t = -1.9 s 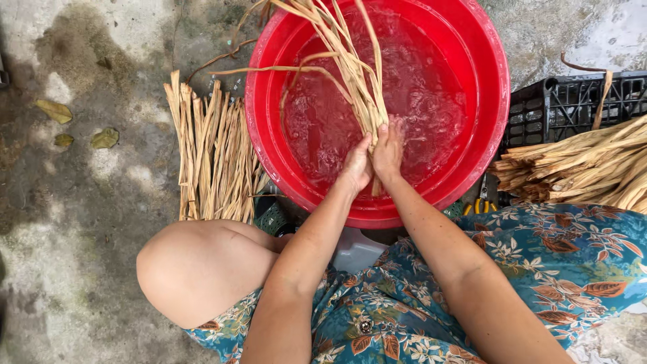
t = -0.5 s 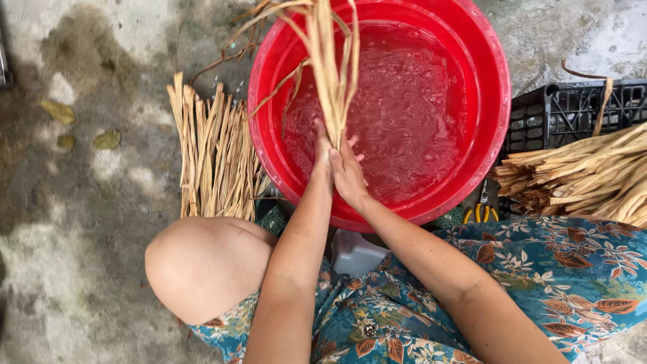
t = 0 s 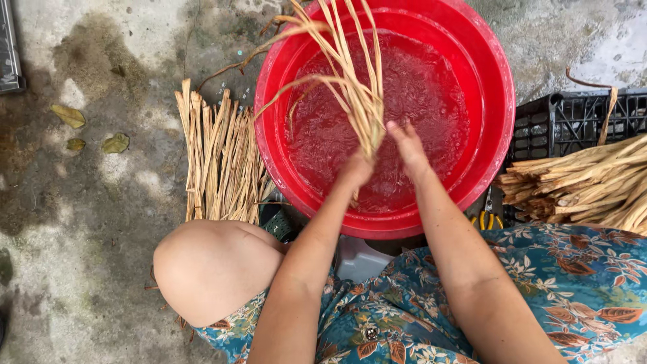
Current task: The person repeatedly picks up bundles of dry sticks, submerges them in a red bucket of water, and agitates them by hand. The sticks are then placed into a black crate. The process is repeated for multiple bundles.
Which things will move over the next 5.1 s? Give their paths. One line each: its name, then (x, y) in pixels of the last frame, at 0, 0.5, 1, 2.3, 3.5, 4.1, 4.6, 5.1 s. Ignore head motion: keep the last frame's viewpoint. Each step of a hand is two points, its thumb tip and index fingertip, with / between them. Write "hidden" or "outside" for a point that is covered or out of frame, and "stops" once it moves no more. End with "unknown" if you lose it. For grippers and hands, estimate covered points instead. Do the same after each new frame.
bundle of dry tan stalks: (362, 106) (373, 107) (350, 107) (378, 132) (371, 136) (380, 150) (359, 152) (387, 170)
left hand: (376, 158)/(376, 147) (344, 128)/(368, 146) (335, 137)/(335, 116) (412, 182)/(407, 177) (381, 141)/(387, 143) (356, 120)/(363, 133) (355, 123)/(372, 125) (379, 136)/(390, 147)
right hand: (385, 123)/(406, 124) (355, 139)/(364, 128) (349, 133)/(357, 116) (377, 135)/(389, 128) (392, 120)/(385, 129) (370, 130)/(371, 133) (363, 124)/(349, 113) (398, 137)/(416, 113)

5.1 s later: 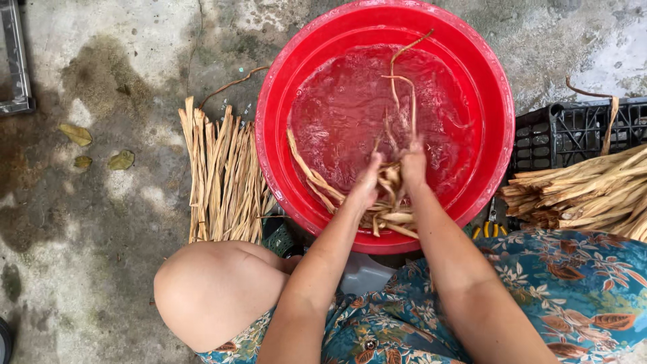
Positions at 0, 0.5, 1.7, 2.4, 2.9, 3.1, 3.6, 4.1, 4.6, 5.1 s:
bundle of dry tan stalks: (389, 180) (379, 195) (383, 123) (388, 113) (393, 114) (391, 113) (391, 114) (392, 108) (388, 109) (385, 113)
left hand: (380, 146)/(392, 157) (381, 143)/(392, 150) (351, 174)/(336, 139) (361, 158)/(357, 167) (387, 145)/(384, 147) (377, 176)/(372, 173) (369, 155)/(371, 156) (367, 144)/(368, 147) (359, 144)/(358, 144) (363, 188)/(354, 187)
right hand: (399, 148)/(417, 124) (388, 135)/(390, 120) (373, 153)/(389, 131) (399, 150)/(404, 140) (391, 156)/(393, 145) (399, 147)/(402, 143) (413, 130)/(420, 126) (387, 144)/(386, 146) (366, 170)/(360, 169) (427, 127)/(418, 125)

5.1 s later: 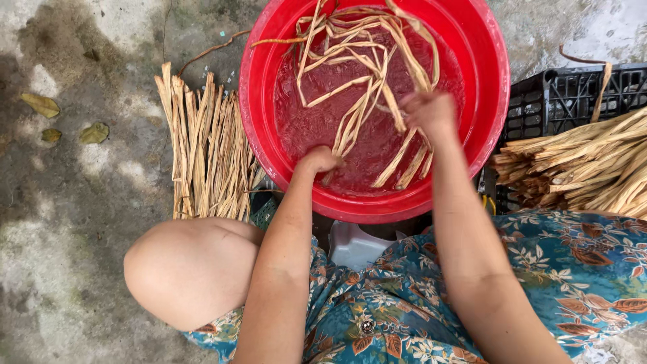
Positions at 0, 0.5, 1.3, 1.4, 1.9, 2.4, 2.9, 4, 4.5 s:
bundle of dry tan stalks: (376, 83) (382, 83) (387, 88) (385, 82) (383, 88) (375, 85) (388, 97) (382, 87) (404, 61)
left hand: (353, 163)/(343, 162) (356, 132)/(356, 149) (366, 138)/(364, 150) (360, 131)/(358, 144) (369, 149)/(370, 151) (354, 133)/(351, 140) (382, 151)/(381, 151) (364, 138)/(367, 136) (351, 137)/(349, 127)
right hand: (419, 98)/(410, 96) (394, 121)/(420, 107) (358, 152)/(354, 159) (391, 134)/(389, 144) (374, 129)/(366, 133) (448, 61)/(448, 60) (373, 156)/(370, 143) (360, 127)/(355, 135) (402, 109)/(402, 105)

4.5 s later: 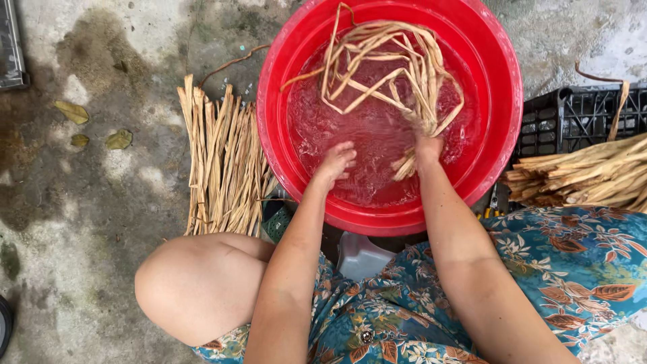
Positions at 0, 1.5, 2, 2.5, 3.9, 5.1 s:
bundle of dry tan stalks: (417, 76) outside outside hidden hidden hidden
bundle of dry tan stalks: hidden hidden hidden hidden (215, 155) (320, 97)
left hand: (363, 148)/(361, 139) (320, 90)/(323, 89) (320, 97)/(323, 93) (242, 63)/(239, 51) (224, 167)/(208, 168) (225, 165)/(226, 137)
right hand: (415, 123)/(414, 118) outside (610, 170)/(622, 186) unknown

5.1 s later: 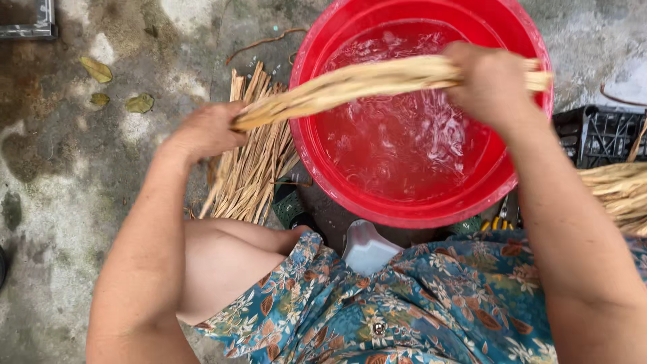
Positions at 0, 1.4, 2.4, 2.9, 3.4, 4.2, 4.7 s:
bundle of dry tan stalks: (349, 86) (371, 75) (372, 87) (397, 90) (387, 90) (395, 98) (407, 103)
left hand: (245, 142)/(249, 114) (360, 117)/(382, 113) (372, 121)/(388, 134) (380, 130)/(393, 136) (376, 129)/(390, 132) (395, 132)/(398, 141) (401, 166)/(403, 163)
right hand: (441, 86)/(446, 70) (367, 124)/(376, 114) (369, 127)/(373, 115) (387, 130)/(395, 125) (385, 132)/(377, 130) (394, 129)/(393, 126) (414, 112)/(408, 114)

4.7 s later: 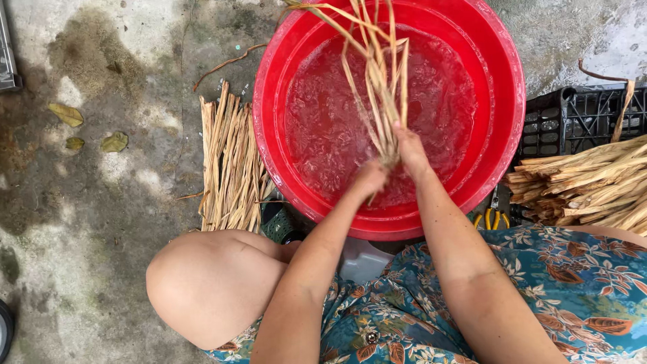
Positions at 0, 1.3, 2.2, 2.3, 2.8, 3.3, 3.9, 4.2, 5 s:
bundle of dry tan stalks: (384, 101) (385, 100) (359, 102) (337, 116) (364, 109) (403, 123) (375, 120) (379, 132) (351, 134)
left hand: (388, 165)/(391, 161) (357, 117)/(374, 124) (355, 121)/(373, 118) (345, 121)/(362, 112) (384, 140)/(376, 132) (396, 152)/(395, 141) (356, 109)/(366, 119) (368, 109)/(390, 118) (349, 115)/(369, 114)
right hand: (392, 111)/(387, 112) (362, 127)/(367, 127) (357, 127)/(371, 106) (344, 131)/(354, 109) (390, 106)/(393, 111) (391, 121)/(396, 119) (375, 128)/(372, 119) (372, 113)/(369, 114) (355, 131)/(364, 111)

